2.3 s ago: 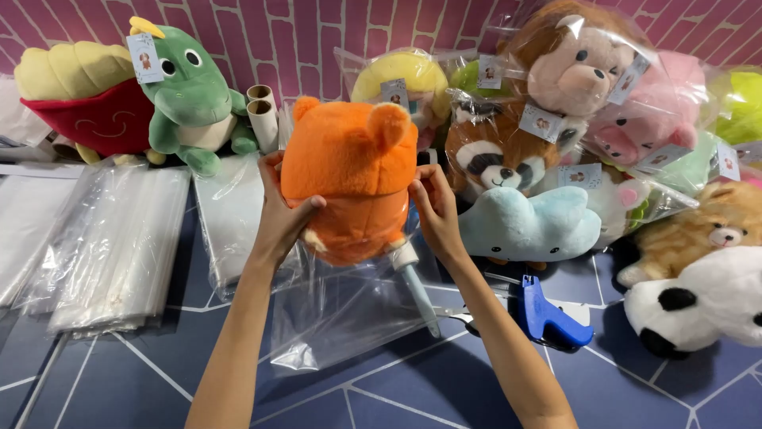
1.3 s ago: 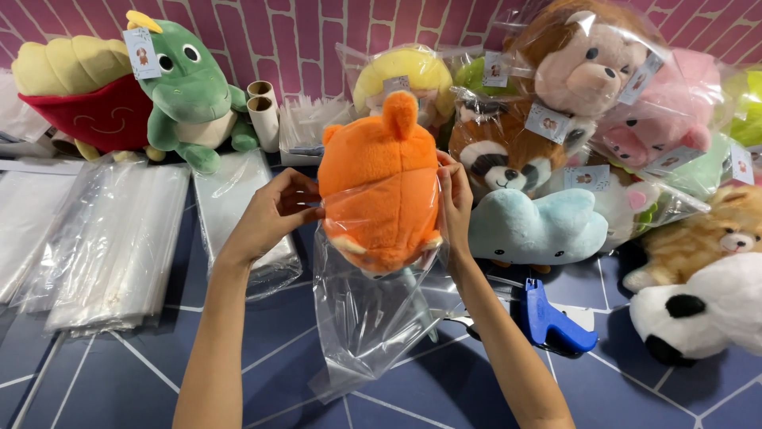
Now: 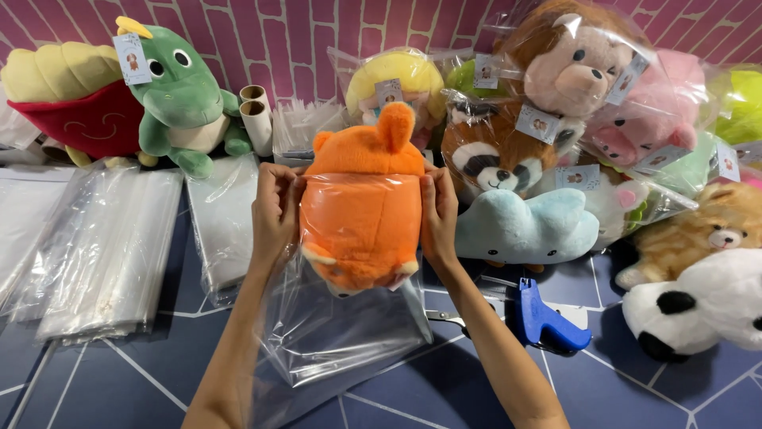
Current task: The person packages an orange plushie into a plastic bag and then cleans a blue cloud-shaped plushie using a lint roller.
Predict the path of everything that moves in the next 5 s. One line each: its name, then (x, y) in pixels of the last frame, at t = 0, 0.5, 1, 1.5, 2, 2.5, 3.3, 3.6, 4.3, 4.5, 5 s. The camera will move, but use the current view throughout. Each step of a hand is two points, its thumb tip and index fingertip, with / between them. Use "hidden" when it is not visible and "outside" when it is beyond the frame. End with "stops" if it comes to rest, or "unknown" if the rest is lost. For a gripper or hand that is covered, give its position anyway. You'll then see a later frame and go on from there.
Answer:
orange plushie: (362, 203) (373, 243) (368, 268) (353, 233) (346, 240) (362, 249) (353, 235) (354, 227) (358, 231) (356, 234) (351, 234)
clear plastic bag: (348, 292) (365, 291) (361, 280) (349, 233) (341, 233) (359, 231) (350, 214) (350, 201) (361, 213) (358, 213) (351, 213)
left hand: (299, 175)/(295, 181) (312, 185)/(311, 186) (304, 176)/(305, 177) (264, 157)/(280, 162) (251, 171)/(256, 164) (334, 234)/(308, 181) (338, 180)/(320, 162) (342, 163)/(315, 161) (354, 192)/(335, 177) (343, 185)/(328, 192) (320, 193)/(327, 150)
right hand: (432, 176)/(421, 190) (435, 177)/(422, 192) (452, 168)/(433, 178) (428, 128)/(421, 158) (410, 147)/(413, 170) (424, 156)/(407, 163) (396, 185)/(395, 170) (398, 165)/(396, 157) (418, 175)/(401, 170) (420, 169)/(399, 182) (434, 184)/(408, 158)

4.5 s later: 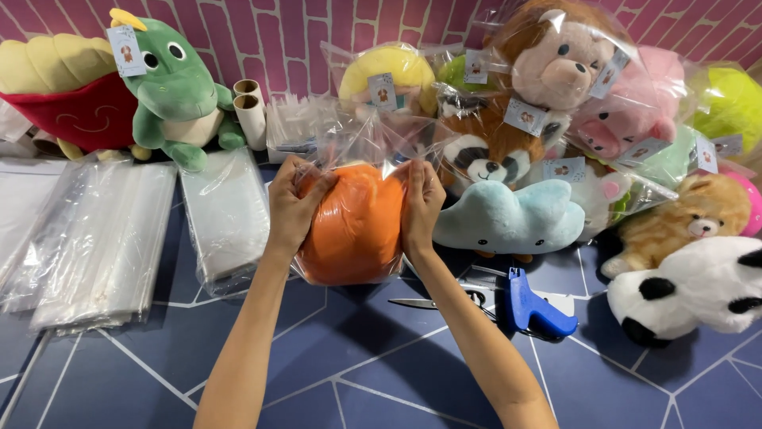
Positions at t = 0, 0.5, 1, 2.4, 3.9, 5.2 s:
left hand: (338, 175)/(324, 182) (317, 179)/(324, 139) (259, 124)/(265, 129) (239, 115)/(220, 118) (266, 118)/(248, 128) (255, 129)/(264, 139)
right hand: (414, 160)/(393, 172) (427, 172)/(401, 148) (459, 155)/(444, 157) (471, 144)/(452, 133) (462, 145)/(440, 145) (444, 147)/(437, 151)

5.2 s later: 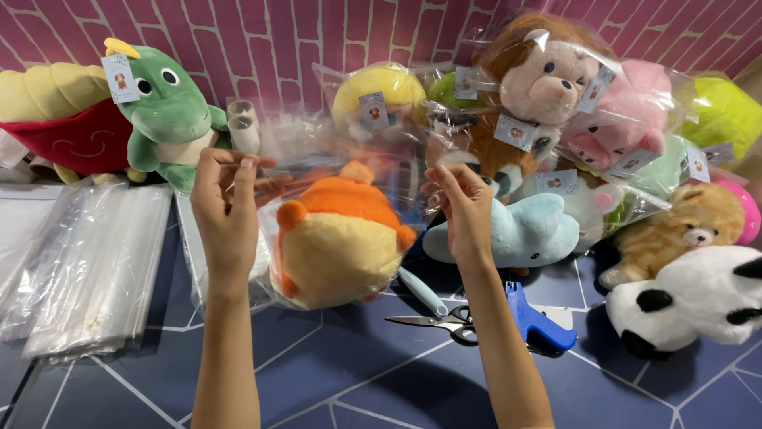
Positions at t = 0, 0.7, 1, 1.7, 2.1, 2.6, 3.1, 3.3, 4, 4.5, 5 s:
clear plastic bag: (341, 219) (347, 232) (345, 234) (343, 231) (337, 236) (331, 237) (331, 230) (332, 231) (338, 240) stops
left hand: (244, 160)/(253, 169) (258, 163)/(252, 158) (252, 165)/(242, 160) (242, 162)/(245, 155) (254, 178)/(259, 171) (228, 176)/(237, 171) (216, 153)/(224, 157) (220, 156)/(228, 151) (223, 174)/(236, 192) (230, 181)/(243, 180) (249, 188)/(243, 174)
right hand: (436, 168)/(429, 172) (443, 170)/(442, 164) (448, 174)/(453, 170) (444, 162)/(434, 161) (417, 163)/(394, 169) (414, 155)/(399, 156) (420, 173)/(418, 169) (420, 175)/(428, 165) (437, 188)/(435, 188) (444, 180)/(427, 187) (437, 182)/(432, 158)

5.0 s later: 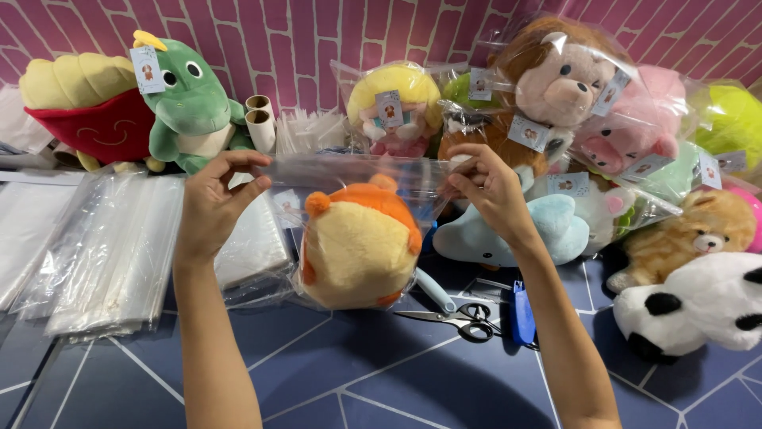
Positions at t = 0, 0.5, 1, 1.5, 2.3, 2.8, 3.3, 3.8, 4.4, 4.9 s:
left hand: (270, 177)/(265, 163) (264, 176)/(263, 178) (267, 180)/(266, 182) (261, 174)/(236, 166) (262, 168)/(250, 148) (262, 173)/(265, 181) (257, 185)/(271, 197) (268, 190)/(280, 183) (275, 178)/(280, 177) (256, 199)/(259, 206)
right hand: (451, 177)/(447, 154) (454, 176)/(447, 175) (466, 180)/(470, 174) (461, 182)/(448, 201) (451, 184)/(460, 164) (455, 189)/(447, 192) (458, 182)/(449, 188) (453, 194)/(453, 187) (454, 182)/(450, 180) (452, 192)/(449, 193)

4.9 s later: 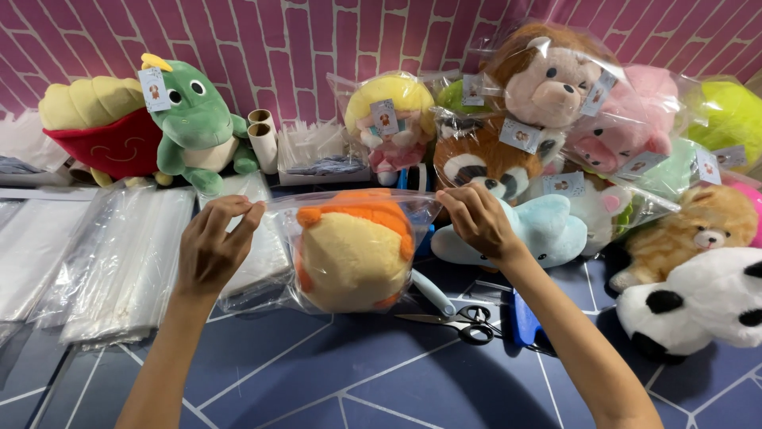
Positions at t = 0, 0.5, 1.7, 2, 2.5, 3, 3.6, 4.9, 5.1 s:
orange plushie: (354, 250) (347, 235) (340, 247) (340, 246) (342, 245) (347, 243) (348, 240) (336, 235) (336, 235)
clear plastic bag: (351, 247) (343, 232) (337, 245) (336, 244) (339, 242) (341, 242) (342, 238) (330, 235) (330, 235)
left hand: (255, 205)/(257, 212) (236, 191)/(248, 196) (264, 254)/(265, 258) (287, 260)/(291, 237) (349, 277)/(335, 206) (384, 281)/(373, 223) (378, 275)/(371, 224) (378, 266)/(353, 208) (375, 266)/(349, 212)
right hand: (442, 193)/(439, 194) (442, 179)/(431, 176) (409, 245)/(405, 240) (411, 249)/(406, 238) (416, 256)/(405, 232) (422, 244)/(415, 225) (477, 235)/(469, 222) (425, 231)/(432, 210) (413, 223)/(428, 223)

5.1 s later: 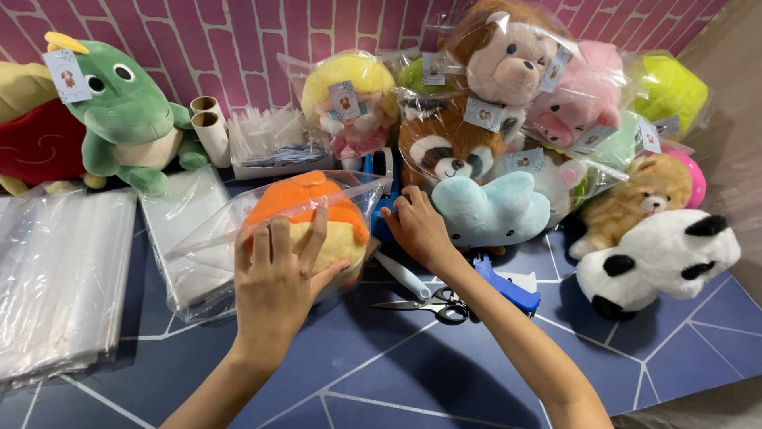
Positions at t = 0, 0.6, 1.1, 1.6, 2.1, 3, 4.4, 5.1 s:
piece of clear tape: hidden (387, 196) (390, 213) (395, 214) (410, 226) (357, 195) (336, 186) hidden
left hand: (349, 261)/(317, 206) (345, 259)/(315, 200) (345, 257)/(312, 199) (344, 256)/(313, 200) (346, 258)/(316, 200) (356, 262)/(324, 209) (350, 254)/(317, 200) (244, 282)/(265, 222)
right hand: (383, 211)/(397, 209) (390, 197)/(389, 210) (388, 217)/(400, 230) (402, 224)/(407, 225) (403, 226)/(405, 226) (344, 206)/(347, 179) (347, 197)/(334, 186) (328, 260)/(324, 189)

